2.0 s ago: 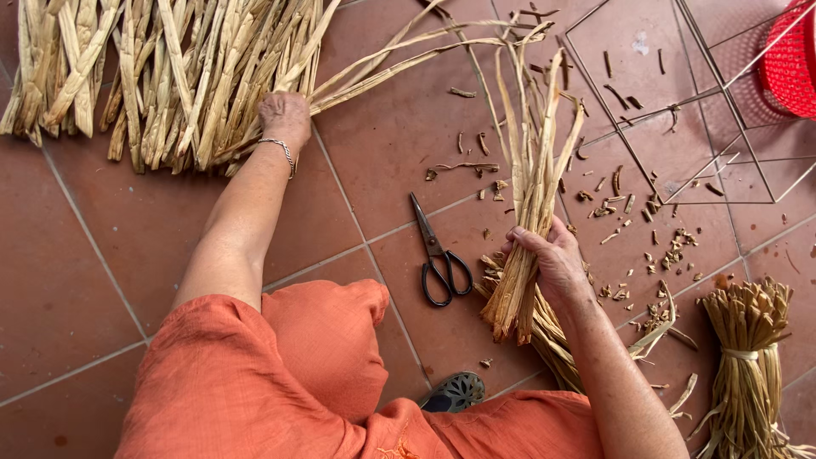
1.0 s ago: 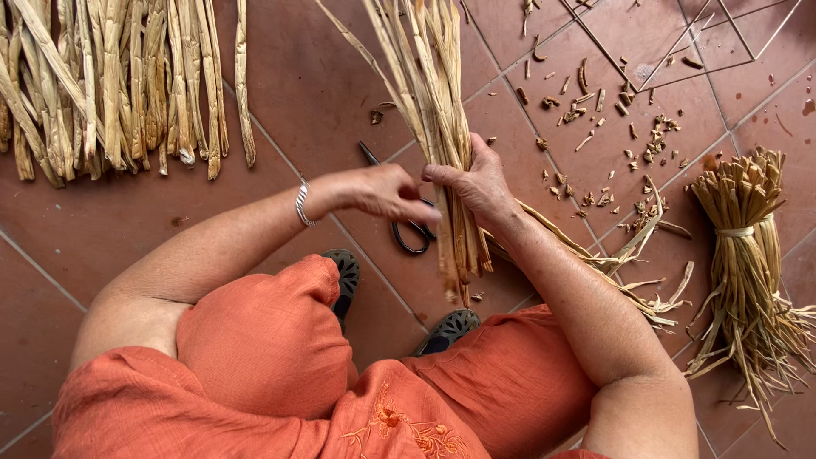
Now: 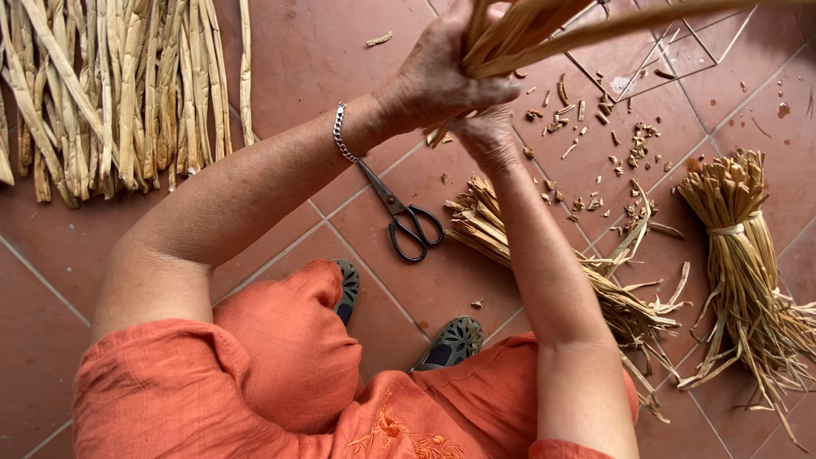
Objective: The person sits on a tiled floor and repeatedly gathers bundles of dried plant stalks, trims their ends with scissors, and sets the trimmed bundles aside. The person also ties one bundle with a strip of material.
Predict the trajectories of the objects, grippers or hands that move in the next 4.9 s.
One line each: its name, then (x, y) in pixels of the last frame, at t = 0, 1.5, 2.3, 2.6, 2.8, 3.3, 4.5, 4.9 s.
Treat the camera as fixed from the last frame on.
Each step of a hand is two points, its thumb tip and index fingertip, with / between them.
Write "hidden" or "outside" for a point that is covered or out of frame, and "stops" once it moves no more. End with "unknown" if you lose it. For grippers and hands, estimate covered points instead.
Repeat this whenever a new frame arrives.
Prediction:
bundle of long dried stalks: (491, 54) (316, 152) (286, 152) (294, 154) (300, 153) (290, 150) (281, 152) (289, 155)
black metal scissors: (400, 213) (396, 203) (400, 202) (396, 198) (401, 195) (383, 207) (401, 192) (416, 186)
left hand: (515, 92)/(512, 25) (336, 162)/(330, 157) (315, 141)/(306, 134) (325, 146)/(316, 133) (332, 147)/(325, 138) (315, 130)/(310, 142) (309, 139)/(299, 150) (318, 150)/(311, 158)
right hand: (427, 108)/(456, 67) (375, 230)/(383, 214) (404, 204)/(382, 207) (395, 206)/(379, 203) (391, 202)/(382, 202) (383, 213)/(370, 211) (393, 204)/(390, 199) (415, 196)/(411, 187)

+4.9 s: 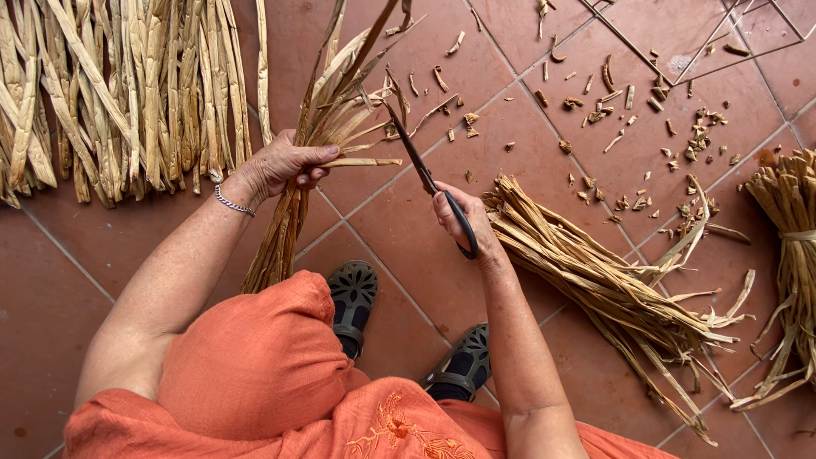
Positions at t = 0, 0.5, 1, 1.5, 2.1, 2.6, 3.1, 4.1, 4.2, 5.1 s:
bundle of long dried stalks: (306, 156) (322, 159) (315, 152) (324, 157) (332, 159) (329, 155) (339, 163) (339, 173) (341, 178) (317, 162)
black metal scissors: (435, 189) (445, 185) (470, 175) (453, 178) (450, 176) (449, 185) (457, 172) (476, 170) (476, 171) (449, 177)
left hand: (335, 150)/(328, 157) (348, 174)/(337, 181) (340, 159)/(331, 166) (351, 172)/(343, 180) (355, 174)/(343, 184) (354, 166)/(343, 174) (362, 173)/(352, 177) (354, 181)/(334, 204) (356, 189)/(334, 209) (344, 158)/(330, 175)
right hand: (437, 196)/(434, 184) (449, 187)/(435, 186) (460, 183)/(468, 172) (439, 194)/(461, 182) (450, 185)/(445, 167) (458, 187)/(432, 185) (501, 178)/(433, 164) (530, 174)/(448, 170) (532, 173)/(445, 169) (448, 195)/(443, 164)

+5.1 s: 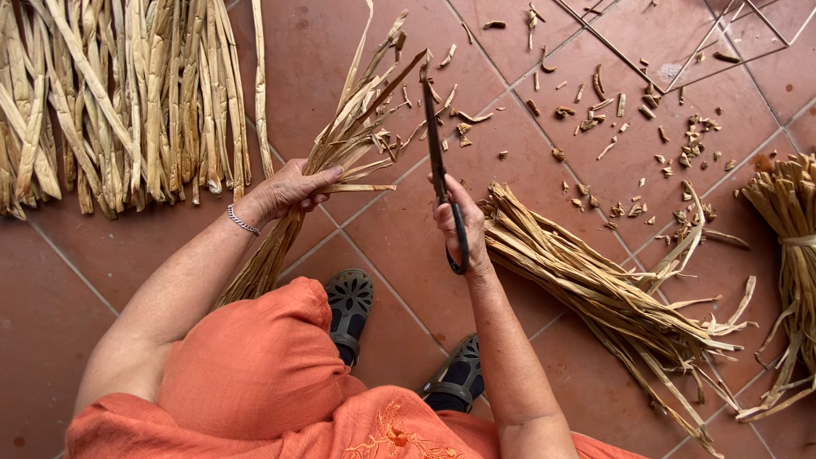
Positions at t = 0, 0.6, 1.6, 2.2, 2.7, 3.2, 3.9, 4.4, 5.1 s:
bundle of long dried stalks: (314, 172) (307, 168) (328, 181) (331, 178) (325, 172) (312, 158) (371, 147) (345, 127) (377, 138)
black metal scissors: (441, 185) (430, 208) (402, 210) (400, 216) (428, 196) (446, 200) (440, 236) stops
left hand: (339, 168)/(327, 185) (321, 139)/(326, 175) (332, 146)/(346, 182) (354, 168)/(347, 183) (345, 159)/(341, 181) (345, 165)/(328, 171) (433, 96)/(418, 113) (304, 40)/(276, 22) (544, 325)/(629, 283)
right hand: (440, 203)/(436, 173) (418, 222)/(431, 194) (389, 225)/(405, 200) (388, 227)/(399, 211) (417, 207)/(420, 195) (435, 209)/(452, 199) (343, 249)/(363, 143) (377, 225)/(377, 175) (439, 173)/(443, 165)

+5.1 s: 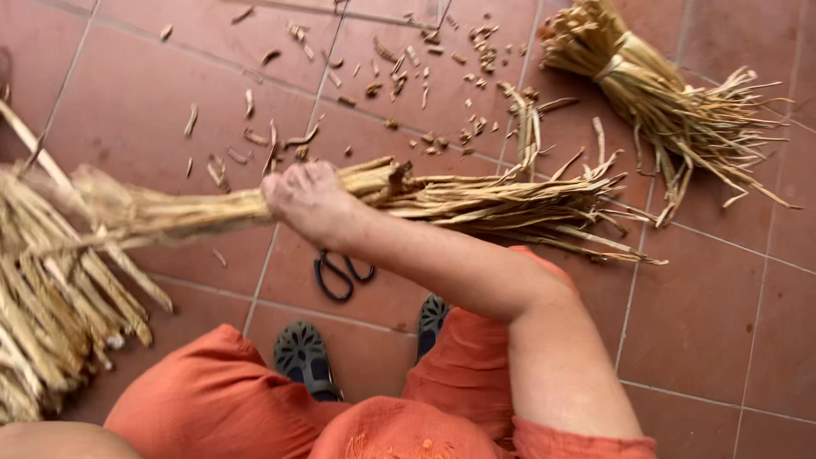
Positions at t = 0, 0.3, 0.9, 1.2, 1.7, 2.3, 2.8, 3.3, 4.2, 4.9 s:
bundle of long dried stalks: (217, 210) (252, 268) (263, 220) (262, 216) (268, 208) (311, 216) (308, 202) (320, 227) (298, 229) (194, 240)
black metal scissors: (334, 264) (334, 264) (334, 264) (334, 264) (334, 264) (334, 264) (334, 264) (334, 264) (334, 264) (326, 246)
left hand: (361, 277)/(382, 209) (381, 257)/(400, 180) (396, 274)/(416, 168) (404, 268)/(424, 146) (412, 291)/(448, 148) (356, 213)/(353, 211) (338, 199)/(334, 195) (365, 214)/(330, 133) (324, 181)/(338, 179) (233, 205)/(224, 200)
right hand: (292, 203)/(290, 195) (323, 252)/(322, 246) (338, 210)/(337, 198) (338, 208)/(337, 196) (336, 201)/(340, 192) (372, 151)/(368, 144) (390, 136)/(404, 109) (343, 157)/(334, 148) (347, 165)/(343, 165) (338, 274)/(343, 251)

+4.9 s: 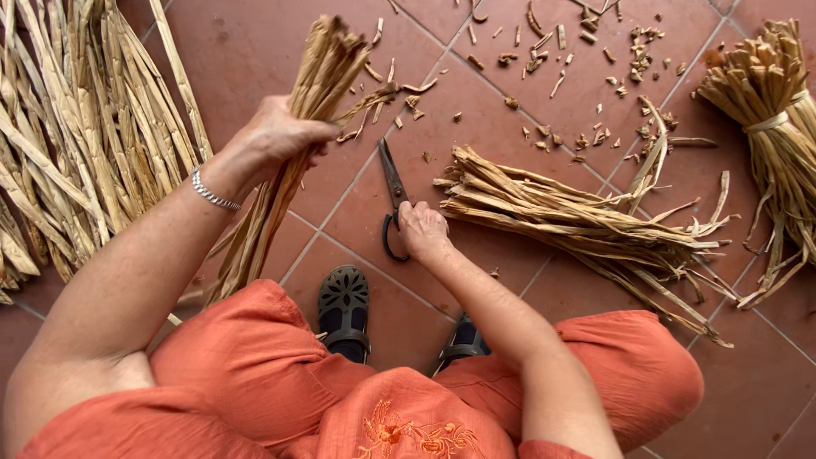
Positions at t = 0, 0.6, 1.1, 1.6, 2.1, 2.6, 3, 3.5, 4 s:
bundle of long dried stalks: (288, 156) (285, 161) (284, 163) (298, 176) (286, 172) (288, 174) (296, 177) (298, 183) (292, 180)
black metal scissors: (399, 204) (398, 191) (374, 179) (386, 177) (384, 172) (392, 174) (377, 182) (380, 176) (396, 174)
left hand: (335, 134)/(328, 125) (312, 132)/(308, 127) (313, 132)/(305, 124) (333, 144)/(327, 141) (319, 137)/(314, 143) (324, 137)/(320, 149) (302, 106)/(327, 147) (306, 108)/(332, 155) (318, 122)/(320, 149)
right hand: (396, 234)/(408, 214) (378, 190)/(399, 184) (381, 178)/(366, 170) (388, 175)/(372, 185) (394, 175)/(374, 162) (397, 174)/(378, 182) (381, 191)/(368, 173) (372, 188)/(377, 170) (393, 179)/(382, 176)

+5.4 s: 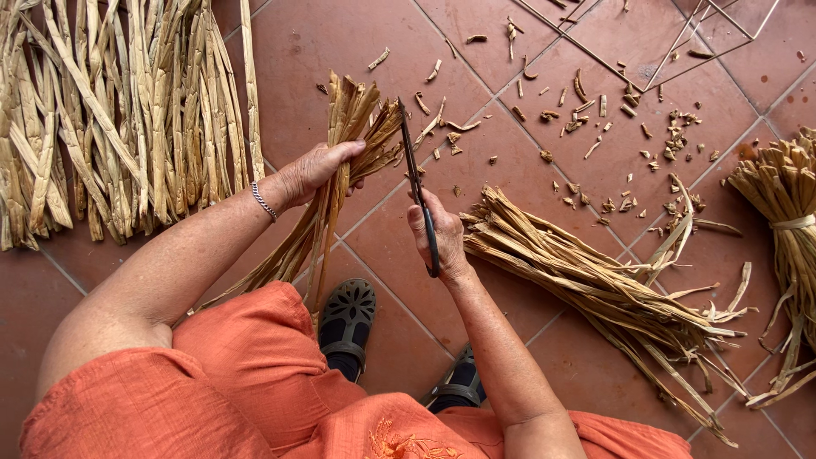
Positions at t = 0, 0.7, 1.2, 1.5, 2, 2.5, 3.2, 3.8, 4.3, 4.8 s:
bundle of long dried stalks: (329, 191) (334, 192) (338, 198) (342, 200) (341, 197) (339, 199) (340, 199) (345, 204) (346, 205) (341, 196)
black metal scissors: (418, 195) (427, 197) (409, 195) (413, 196) (418, 200) (423, 195) (412, 203) (416, 199) (427, 197) (438, 195)
left hand: (362, 144)/(364, 170) (370, 150)/(368, 171) (378, 161)/(372, 185) (382, 168)/(379, 190) (377, 190)/(372, 185) (384, 195)/(368, 189) (383, 175)/(373, 181) (383, 189)/(376, 198) (387, 183)/(384, 180) (377, 163)/(380, 165)
right hand: (411, 206)/(416, 187) (424, 202)/(413, 198) (407, 209)/(411, 184) (404, 212)/(413, 188) (407, 211)/(412, 200) (418, 206)/(420, 182) (410, 217)/(409, 196) (399, 214)/(426, 187) (421, 205)/(417, 200) (434, 200)/(424, 191)

